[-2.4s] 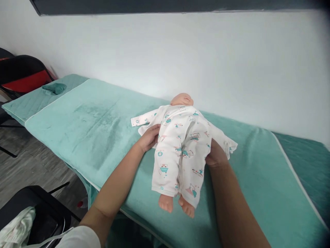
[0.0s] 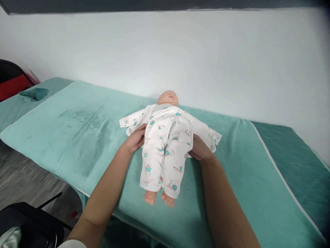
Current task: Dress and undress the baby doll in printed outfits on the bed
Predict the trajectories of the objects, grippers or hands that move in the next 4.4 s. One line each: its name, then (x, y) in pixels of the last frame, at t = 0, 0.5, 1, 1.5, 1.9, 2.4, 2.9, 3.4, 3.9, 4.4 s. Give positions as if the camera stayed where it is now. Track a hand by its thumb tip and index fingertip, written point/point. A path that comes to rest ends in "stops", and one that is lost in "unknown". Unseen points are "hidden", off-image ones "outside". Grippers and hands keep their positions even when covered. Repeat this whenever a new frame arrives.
left hand: (152, 132)/(152, 128) (153, 128)/(154, 123) (157, 124)/(156, 122) (153, 122)/(153, 119) (153, 123)/(151, 122) (154, 120)/(151, 120) (150, 118)/(150, 119) (154, 124)/(152, 122) (155, 126)/(152, 122) (155, 124)/(151, 125)
right hand: (176, 141)/(176, 135) (178, 134)/(176, 132) (177, 130)/(176, 124) (177, 130)/(176, 128) (179, 130)/(179, 125) (184, 128)/(183, 125) (184, 129)/(185, 128) (182, 131)/(183, 127) (184, 128)/(187, 127) (183, 129)/(180, 128)

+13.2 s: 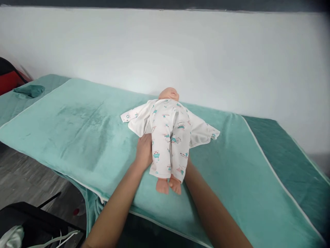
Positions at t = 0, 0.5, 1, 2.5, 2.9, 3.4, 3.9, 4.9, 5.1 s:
white printed baby pants: (170, 140) (171, 146) (171, 151) stops
left hand: (155, 143)/(156, 141) (152, 144)/(153, 142) (140, 146)/(145, 146) (131, 130)/(130, 130) (133, 129)/(134, 130) (148, 128)/(150, 127) (162, 129)/(170, 129) (170, 101)/(171, 104) (172, 100)/(173, 104)

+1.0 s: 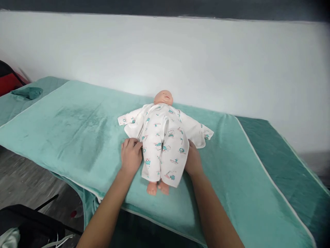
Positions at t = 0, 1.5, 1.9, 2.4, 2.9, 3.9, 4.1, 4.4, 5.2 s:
left hand: (137, 146)/(141, 146) (128, 131)/(126, 130) (130, 130)/(130, 131) (143, 129)/(145, 127) (157, 130)/(164, 129) (165, 102)/(166, 105) (167, 102)/(167, 105) (166, 104)/(167, 107) (169, 103)/(167, 107)
right hand: (176, 148)/(174, 146) (181, 138)/(180, 140) (161, 105)/(159, 107) (156, 104)/(156, 103) (173, 106)/(175, 110) (169, 107)/(169, 107) (171, 105)/(170, 106) (171, 105)/(170, 105) (170, 108)/(167, 107)

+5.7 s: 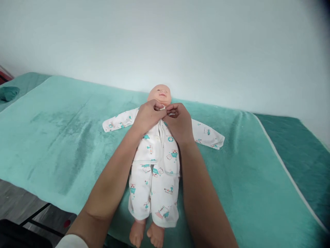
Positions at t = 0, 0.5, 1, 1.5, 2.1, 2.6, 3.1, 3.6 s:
right hand: (163, 115)/(167, 110) (163, 113)/(167, 109) (167, 109)/(166, 108) stops

